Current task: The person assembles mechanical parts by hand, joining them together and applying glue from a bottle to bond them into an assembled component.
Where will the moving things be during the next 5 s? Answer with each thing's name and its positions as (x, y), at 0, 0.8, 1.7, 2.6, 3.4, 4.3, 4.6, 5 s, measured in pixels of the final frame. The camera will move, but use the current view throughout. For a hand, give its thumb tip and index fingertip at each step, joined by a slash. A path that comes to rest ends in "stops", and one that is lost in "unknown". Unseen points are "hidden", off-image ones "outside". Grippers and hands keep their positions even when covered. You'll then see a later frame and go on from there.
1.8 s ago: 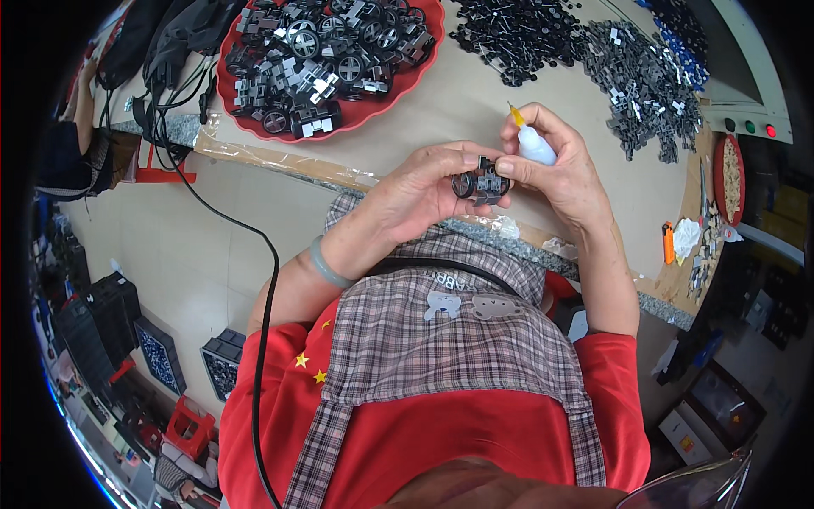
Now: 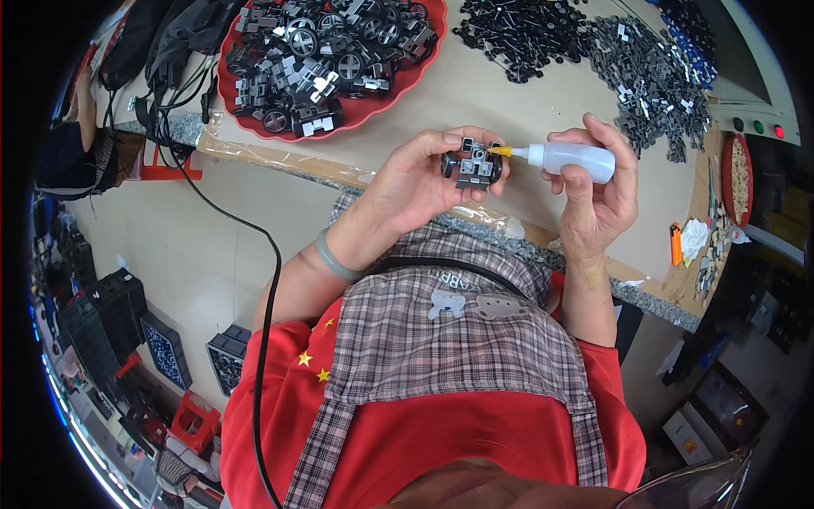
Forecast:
white glue bottle with yellow nozzle: (568, 160) (562, 160) (566, 167) (551, 174) (571, 177) (586, 163) (643, 164) (634, 173)
small gray cover plate: hidden hidden hidden hidden hidden hidden (631, 147) (616, 156)
left hand: (453, 134)/(501, 144) (451, 131)/(499, 143) (455, 130)/(499, 138) (453, 129)/(499, 137) (449, 128)/(495, 136) (436, 130)/(482, 135) stops
right hand: (557, 164)/(587, 117) (548, 168)/(576, 122) (541, 178)/(588, 131) (532, 186)/(571, 135) (555, 188)/(592, 142) (567, 162)/(589, 144) (632, 158)/(645, 153) (621, 168)/(627, 157)

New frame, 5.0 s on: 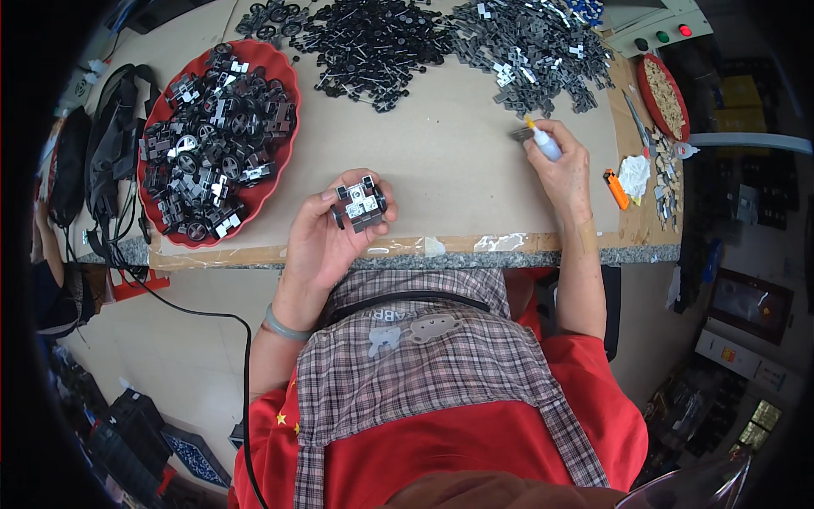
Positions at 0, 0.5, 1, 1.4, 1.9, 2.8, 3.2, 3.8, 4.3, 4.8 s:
white glue bottle with yellow nozzle: (544, 143) (495, 134) (478, 150) (462, 185) (455, 190) (449, 196) (440, 188) (438, 197) (427, 176) (247, 88)
gray toy chassis with black wheels: (360, 205) (365, 206) (373, 205) (387, 207) (398, 209) (402, 218) (394, 183) (392, 183) (382, 172) (206, 105)
small gray cover plate: (520, 134) (457, 142) (455, 145) (419, 187) (412, 193) (418, 213) (406, 193) (403, 192) (392, 180) hidden
left hand: (329, 190)/(372, 177) (331, 190)/(377, 176) (344, 192)/(383, 175) (364, 190)/(397, 173) (377, 189)/(403, 177) (389, 196)/(410, 180) (393, 204)/(399, 177) (393, 200)/(391, 183) (389, 202)/(378, 164) (384, 207)/(380, 159)
right hand: (529, 143)/(533, 130) (483, 136)/(477, 119) (469, 151)/(469, 137) (429, 201)/(426, 174) (420, 210)/(418, 186) (419, 227)/(408, 196) (410, 207)/(416, 188) (404, 204)/(415, 199) (397, 184)/(407, 177) (230, 110)/(225, 86)

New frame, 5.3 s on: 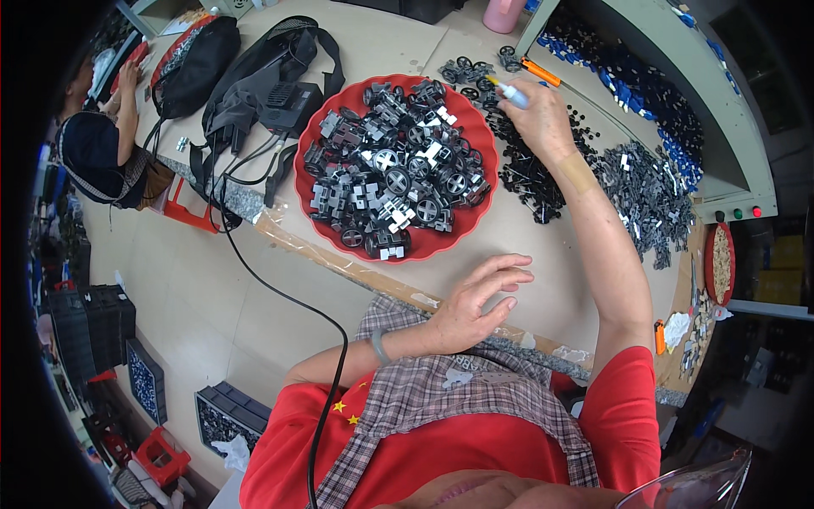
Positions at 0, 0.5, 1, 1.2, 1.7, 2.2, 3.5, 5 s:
white glue bottle with yellow nozzle: (513, 94) (558, 109) (573, 243) (559, 274) (543, 302) (543, 307) (526, 323) (571, 224)
gray toy chassis with black wheels: (485, 93) (517, 102) (531, 232) (527, 243) (526, 266) (523, 273) (504, 280) (503, 290)
left hand: (510, 300)/(532, 277) (509, 302)/(529, 287) (509, 278)/(511, 235) (514, 279)/(509, 234) (505, 269)/(517, 255) (512, 280)/(526, 253) (505, 279)/(512, 250) (491, 275)/(509, 268)
right hand: (502, 100)/(504, 89) (532, 104)/(534, 102) (553, 250)/(553, 239) (529, 270)/(535, 265) (513, 291)/(526, 287) (511, 302)/(522, 298) (512, 307)/(515, 296) (559, 222)/(564, 209)

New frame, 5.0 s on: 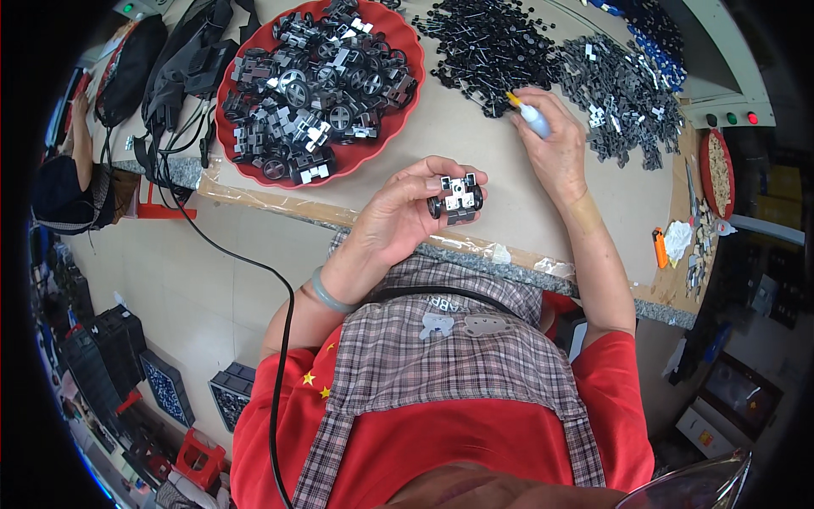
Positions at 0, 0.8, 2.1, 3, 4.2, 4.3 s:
white glue bottle with yellow nozzle: (533, 118) (527, 125) (522, 183) (502, 193) (528, 187) (528, 188)
gray toy chassis with black wheels: (458, 199) (462, 200) (468, 209) (463, 209) (478, 193) (477, 194)
thin axle with small black wheels: (507, 109) (506, 121) hidden (465, 188) (485, 177) (484, 178)
left hand: (435, 180)/(460, 171) (442, 180)/(462, 173) (461, 189)/(472, 183) (456, 182)/(460, 176) (463, 167)/(484, 172) (462, 169)/(483, 174)
right hand: (518, 118)/(521, 103) (521, 122)/(518, 112) (490, 197)/(488, 178) (472, 196)/(477, 179) (491, 188)/(496, 173) (489, 190)/(494, 174)

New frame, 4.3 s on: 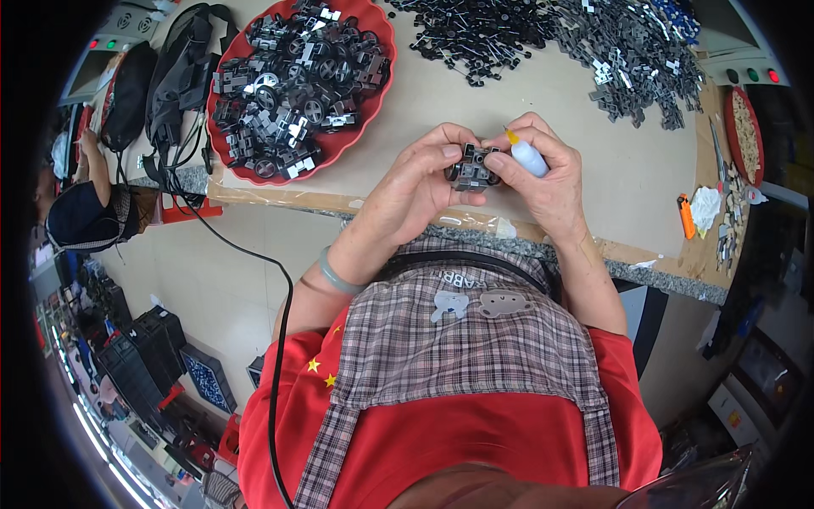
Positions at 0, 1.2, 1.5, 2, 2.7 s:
white glue bottle with yellow nozzle: (528, 157) (554, 158) (553, 160) (545, 162) (553, 161)
thin axle with small black wheels: (478, 150) (461, 144) (466, 150) stops
left hand: (450, 143)/(477, 146) (434, 138)/(465, 136) (440, 143)/(470, 143) stops
right hand: (485, 162)/(489, 144) (525, 165)/(544, 123) (542, 164)/(565, 119) (536, 171)/(556, 122) (544, 169)/(565, 124)

